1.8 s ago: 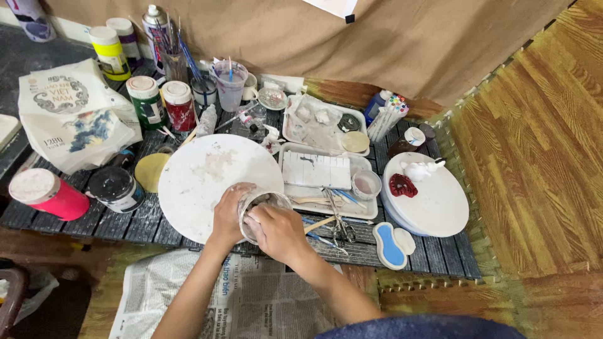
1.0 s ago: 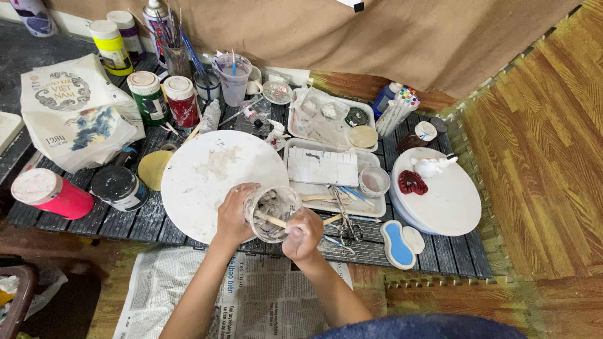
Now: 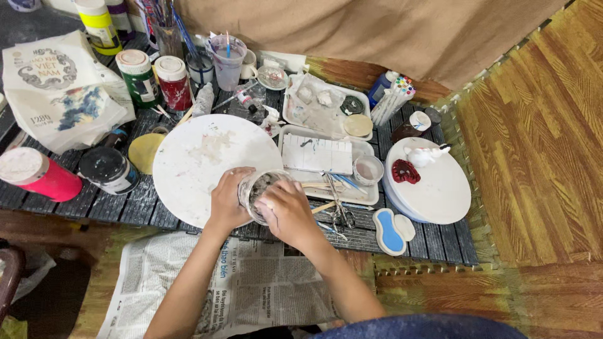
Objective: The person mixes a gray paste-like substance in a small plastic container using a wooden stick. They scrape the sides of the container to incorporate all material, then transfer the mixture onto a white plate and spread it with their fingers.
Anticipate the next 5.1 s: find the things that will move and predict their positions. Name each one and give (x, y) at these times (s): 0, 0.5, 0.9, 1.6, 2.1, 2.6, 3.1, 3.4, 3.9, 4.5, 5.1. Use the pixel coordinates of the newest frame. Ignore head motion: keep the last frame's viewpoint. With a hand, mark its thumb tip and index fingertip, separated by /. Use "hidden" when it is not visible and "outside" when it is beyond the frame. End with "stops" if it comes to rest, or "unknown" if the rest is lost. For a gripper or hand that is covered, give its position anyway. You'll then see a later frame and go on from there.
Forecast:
wooden mixing stick: (262, 201) (275, 201) (273, 188) (265, 187) (262, 202) (284, 189) (266, 181) (272, 186) (264, 190) (272, 186) (288, 210)
left hand: (266, 198)/(250, 174) (268, 204)/(249, 174) (266, 207)/(243, 177) (266, 205)/(243, 175) (267, 208)/(246, 177) (269, 215)/(251, 174) (269, 216)/(253, 174) (269, 216)/(253, 173) (269, 215)/(253, 175) (266, 200)/(242, 177) (271, 203)/(251, 176)
right hand: (258, 208)/(260, 205) (293, 197)/(287, 203) (282, 186)/(281, 195) (257, 189)/(259, 195) (260, 205)/(261, 201) (310, 169)/(301, 183) (259, 183)/(259, 180) (264, 187)/(263, 185) (258, 191)/(261, 188) (281, 188)/(282, 185) (300, 219)/(300, 214)

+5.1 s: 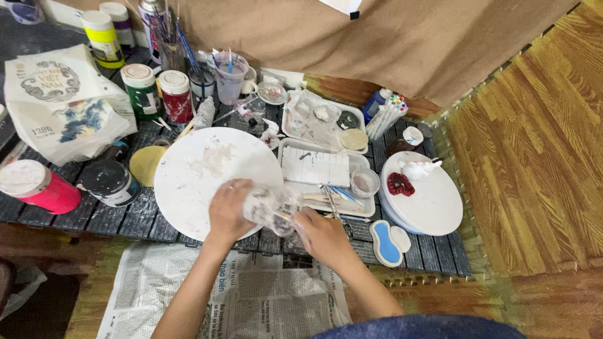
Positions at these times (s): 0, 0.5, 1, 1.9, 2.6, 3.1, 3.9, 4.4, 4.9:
clear plastic cup of gray paste: (269, 208) (253, 190) (242, 179) (235, 175) (223, 170) (226, 174) (228, 172) (224, 171) (248, 203)
wooden mixing stick: (287, 218) (295, 208) (283, 200) (282, 200) (296, 200) (281, 174) (285, 174) (305, 173) (305, 178)
left hand: (270, 212)/(252, 186) (256, 200)/(234, 175) (248, 195)/(222, 167) (248, 190)/(222, 169) (244, 186)/(216, 168) (246, 192)/(211, 168) (244, 190)/(215, 164) (245, 190)/(218, 170) (258, 215)/(224, 183)
right hand: (298, 227)/(299, 222) (307, 225)/(310, 222) (295, 217)/(296, 212) (291, 215)/(291, 208) (311, 214)/(312, 208) (291, 177)/(283, 176) (297, 178)/(291, 176) (320, 175)/(312, 171) (312, 186)/(315, 180)

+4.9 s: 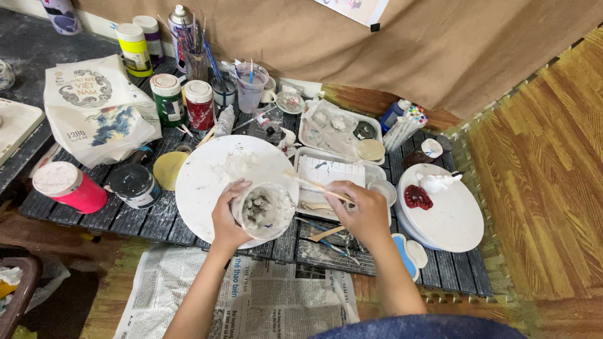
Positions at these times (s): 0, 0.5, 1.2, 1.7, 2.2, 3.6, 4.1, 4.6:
wooden mixing stick: (320, 188) (321, 206) (320, 223) (320, 229) (322, 238) (310, 250) (319, 222) (299, 231)
left hand: (272, 222)/(241, 190) (274, 217)/(253, 190) stops
right hand: (327, 196)/(330, 190) (339, 219)/(337, 210) (332, 244)/(333, 233) (334, 249)/(335, 237) (334, 257)/(335, 243) (326, 251)/(322, 245) (330, 232)/(329, 224) (310, 238)/(310, 233)

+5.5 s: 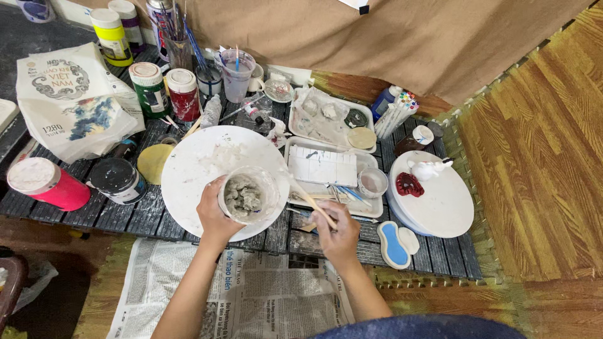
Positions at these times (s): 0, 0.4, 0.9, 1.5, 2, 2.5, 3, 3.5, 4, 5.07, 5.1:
clear plastic cup of gray paste: (248, 196) (244, 192) (242, 195) (264, 208) (270, 216) (262, 219) (273, 216) (266, 214) (267, 216) (257, 218) (258, 219)
wooden mixing stick: (312, 202) (302, 200) (296, 223) (311, 205) (303, 231) (274, 223) (278, 229) (276, 215) (274, 218) (264, 221) (272, 219)
left hand: (258, 207)/(227, 178) (253, 203)/(224, 177) (253, 207)/(225, 178) (262, 213)/(243, 184) (266, 218)/(251, 189) (266, 214)/(249, 190) (267, 221)/(257, 192) (265, 218)/(252, 193) (267, 223)/(253, 195) (264, 223)/(248, 198) (263, 223)/(248, 198)
right hand: (317, 212)/(320, 202) (311, 211)/(309, 202) (304, 230)/(299, 222) (325, 217)/(327, 212) (311, 241)/(311, 230) (279, 229)/(283, 223) (278, 234)/(284, 232) (281, 222)/(285, 218) (284, 229)/(287, 225) (279, 231)/(283, 227) (284, 229)/(288, 226)

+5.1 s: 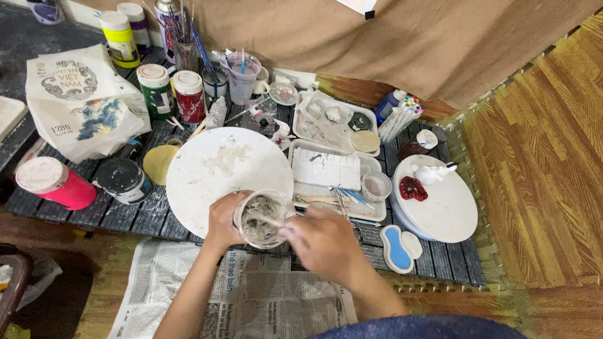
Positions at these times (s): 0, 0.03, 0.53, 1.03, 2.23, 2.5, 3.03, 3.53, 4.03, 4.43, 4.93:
clear plastic cup of gray paste: (263, 218) (263, 219) (266, 222) (267, 223) (269, 220) (268, 225) (265, 219) (260, 219) (260, 204) (263, 206) (266, 202)
wooden mixing stick: (269, 221) (277, 220) (282, 231) (280, 234) (279, 219) (276, 219) (273, 209) (270, 200) (278, 206) (284, 211) (323, 204)
left hand: (269, 223)/(254, 198) (268, 223)/(254, 198) (268, 224)/(252, 199) (270, 227)/(252, 199) (270, 229)/(257, 198) (271, 232)/(256, 200) (271, 231)/(253, 196) (269, 232)/(251, 198) (269, 226)/(248, 187) (269, 236)/(264, 194) (269, 224)/(263, 196)
right hand: (284, 232)/(289, 228) (290, 230)/(293, 226) (289, 241)/(288, 238) (301, 231)/(297, 240) (294, 214)/(296, 219) (275, 222)/(279, 222) (275, 212)/(276, 214) (269, 204)/(270, 202) (266, 212)/(272, 210) (289, 204)/(290, 207) (375, 203)/(357, 213)

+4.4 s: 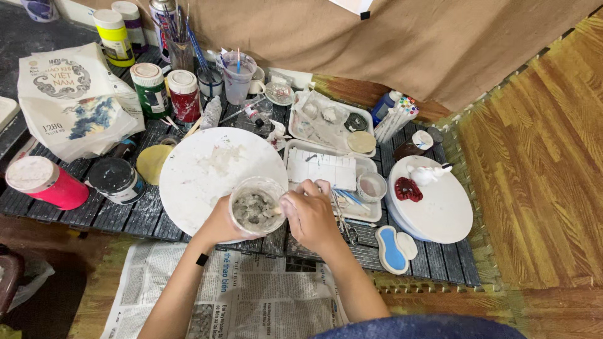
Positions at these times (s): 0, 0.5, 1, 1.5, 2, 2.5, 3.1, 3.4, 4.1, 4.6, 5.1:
clear plastic cup of gray paste: (257, 206) (260, 202) (260, 205) (258, 203) (257, 210) (254, 215) (252, 217) (258, 215) (254, 213) (256, 213) (271, 203)
wooden mixing stick: (277, 211) (316, 204) (296, 173) (253, 166) stops
left hand: (263, 236)/(259, 194) (263, 224)/(258, 196) (257, 216)/(254, 199) (257, 218)/(237, 190) (260, 236)/(251, 200) (259, 231)/(247, 205) (258, 227)/(243, 206) (261, 227)/(248, 205) (261, 234)/(238, 201) (256, 232)/(237, 200) (267, 236)/(237, 194)
right hand: (282, 204)/(284, 207) (368, 203)/(350, 212) (318, 182)/(310, 183) (279, 202)/(279, 177) (236, 235)/(249, 200) (245, 233)/(258, 200) (247, 224)/(255, 202) (249, 223)/(259, 198) (233, 237)/(253, 201) (239, 245)/(251, 204) (255, 219)/(267, 190)

